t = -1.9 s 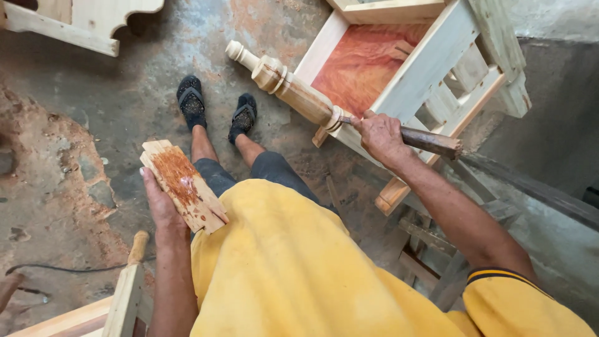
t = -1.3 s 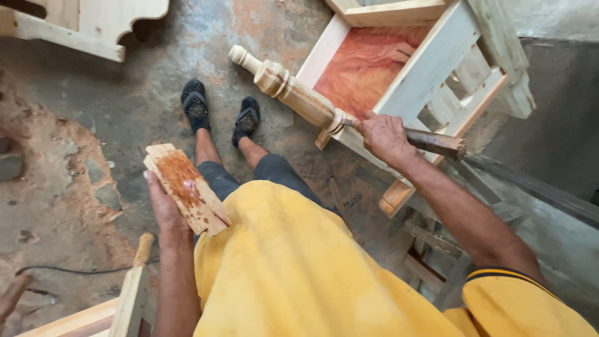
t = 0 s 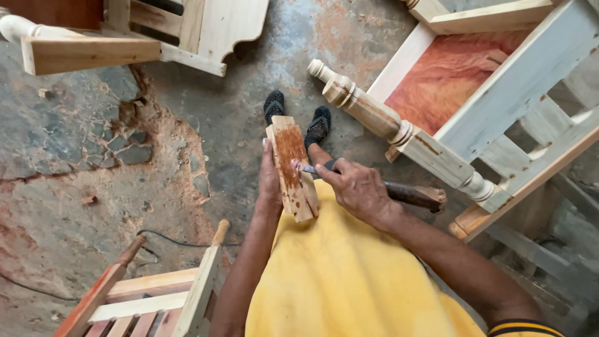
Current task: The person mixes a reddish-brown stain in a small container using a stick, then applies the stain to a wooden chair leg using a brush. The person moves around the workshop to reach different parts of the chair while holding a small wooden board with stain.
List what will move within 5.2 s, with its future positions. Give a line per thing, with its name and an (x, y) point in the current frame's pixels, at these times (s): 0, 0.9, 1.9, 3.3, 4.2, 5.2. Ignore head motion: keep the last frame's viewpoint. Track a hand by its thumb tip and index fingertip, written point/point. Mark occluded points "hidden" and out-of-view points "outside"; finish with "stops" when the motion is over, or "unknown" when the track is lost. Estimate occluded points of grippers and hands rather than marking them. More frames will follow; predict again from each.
small stained wooden board: (293, 168) (294, 164) (269, 173) (265, 176) (265, 179) outside
chisel with dark wooden handle: (373, 185) (394, 181) (407, 126) (432, 108) (440, 71) (336, 173)
left hand: (264, 141)/(290, 133) (275, 138)/(287, 131) (246, 150)/(266, 152) (241, 153)/(263, 155) (241, 156)/(262, 159) outside
right hand: (336, 176)/(317, 166) (349, 176)/(336, 168) (379, 112)/(366, 100) (378, 107)/(373, 104) (385, 96)/(388, 98) (342, 140)/(348, 127)

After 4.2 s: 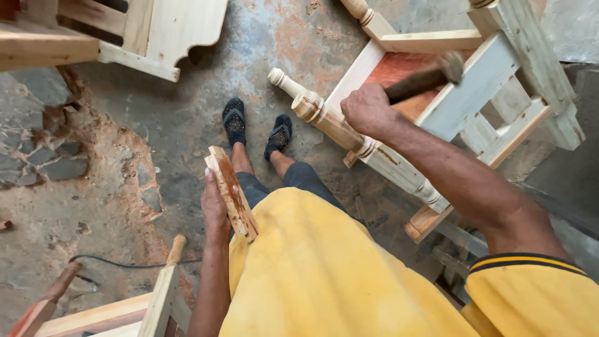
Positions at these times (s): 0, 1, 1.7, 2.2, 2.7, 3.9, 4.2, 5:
small stained wooden board: (232, 194) (255, 0) outside outside outside outside outside outside
chisel with dark wooden handle: (398, 90) (307, 185) (276, 233) (210, 245) (249, 160) (258, 163) (265, 156) (269, 170)
left hand: (206, 171)/(228, 172) outside outside outside outside outside outside outside
right hand: (350, 110)/(352, 113) (311, 153)/(315, 139) (298, 196)/(318, 183) (260, 195)/(269, 189) (285, 132)/(288, 131) (284, 128)/(277, 129) (294, 128)/(288, 130) (295, 142)/(300, 136)

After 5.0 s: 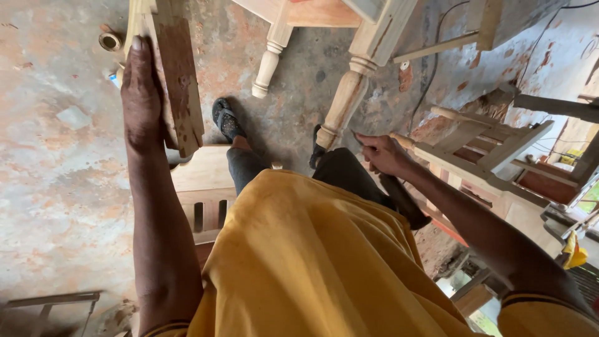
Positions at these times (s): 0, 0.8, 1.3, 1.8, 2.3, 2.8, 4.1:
small stained wooden board: (176, 80) (230, 234) (299, 223) (291, 215) (282, 219) stops
chisel with dark wooden handle: (387, 181) (413, 102) (410, 78) (410, 79) (430, 77) (432, 74) (441, 61)
left hand: (136, 44)/(157, 30) (202, 229)/(211, 214) (268, 233)/(267, 208) (263, 218)/(268, 196) (253, 223)/(261, 200) stops
right hand: (362, 151)/(353, 139) (393, 93)/(381, 81) (390, 72)/(377, 56) (390, 73)/(379, 60) (393, 72)/(384, 63) (396, 72)/(387, 59) (397, 68)/(385, 59)

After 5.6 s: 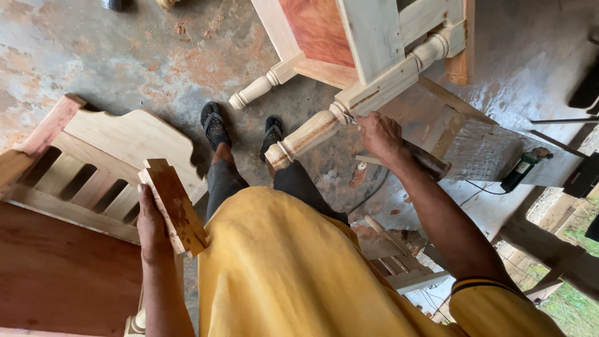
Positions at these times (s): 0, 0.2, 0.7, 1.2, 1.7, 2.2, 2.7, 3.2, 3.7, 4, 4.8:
small stained wooden board: (174, 207) (174, 208) (187, 191) (227, 209) (259, 201) (255, 206) (255, 206) (257, 204) (255, 203) (255, 205) (242, 211)
chisel with dark wooden handle: (401, 146) (404, 143) (391, 163) (386, 142) (386, 134) (394, 137) (395, 142) (387, 138) (399, 136) (397, 140) (379, 160)
left hand: (139, 186)/(165, 177) (140, 185)/(167, 177) (150, 170)/(180, 154) (193, 192)/(213, 173) (229, 185)/(248, 171) (225, 190)/(244, 175) (225, 190)/(246, 176) (228, 186)/(245, 173) (227, 185)/(246, 171) (227, 187)/(243, 173) (212, 200)/(229, 184)
right hand: (364, 127)/(358, 119) (366, 128)/(359, 120) (370, 146)/(366, 133) (378, 127)/(381, 105) (376, 116)/(377, 96) (380, 113)/(378, 98) (378, 115)/(376, 100) (377, 115)/(379, 94) (385, 109)/(384, 94) (383, 110)/(382, 96) (365, 146)/(364, 129)

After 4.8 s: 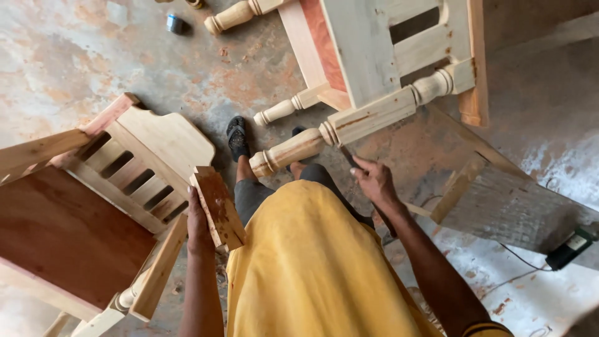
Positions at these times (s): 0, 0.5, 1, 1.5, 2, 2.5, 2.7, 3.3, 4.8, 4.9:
small stained wooden board: (218, 208) (218, 249) (220, 266) (205, 275) (210, 277) (227, 278) (230, 278) (236, 279) stops
chisel with dark wooden handle: (369, 187) (354, 172) (319, 188) (304, 184) (316, 156) (300, 134) (303, 140) (306, 138) (296, 136) (306, 137)
left hand: (191, 189)/(214, 180) (188, 242)/(206, 225) (189, 265)/(206, 246) (174, 271)/(193, 253) (181, 275)/(194, 257) (199, 279)/(211, 260) (203, 280)/(216, 260) (210, 279)/(221, 261) (214, 281)/(224, 261) (214, 282)/(223, 262)
right hand: (355, 170)/(358, 154) (332, 162)/(327, 148) (300, 178)/(292, 164) (288, 176)/(281, 162) (291, 161)/(274, 155) (295, 172)/(271, 155) (296, 173)/(271, 157) (279, 155)/(276, 153) (282, 161)/(284, 155) (281, 159)/(282, 154)

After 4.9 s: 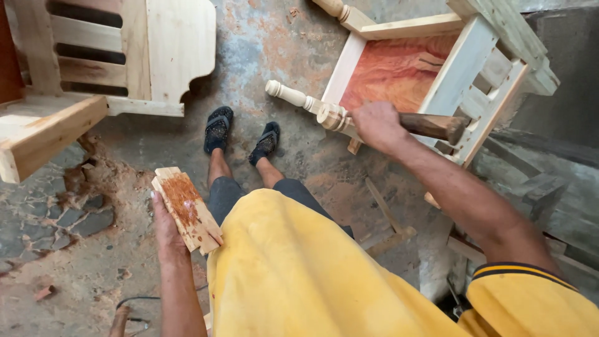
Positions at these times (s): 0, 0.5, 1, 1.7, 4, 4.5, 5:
small stained wooden board: (187, 210) (190, 205) (195, 204) (199, 200) hidden hidden (246, 207)
chisel with dark wooden handle: (404, 122) (385, 164) (379, 129) (396, 145) (390, 164) (346, 227) (375, 240)
left hand: (154, 194)/(178, 180) (157, 184)/(183, 173) (163, 185)/(187, 174) (167, 177)/(192, 168) unknown
right hand: (361, 124)/(359, 121) (357, 142)/(348, 129) (349, 137)/(352, 133) (367, 133)/(355, 123) (359, 162)/(353, 158) (340, 214)/(341, 210) (362, 220)/(364, 209)

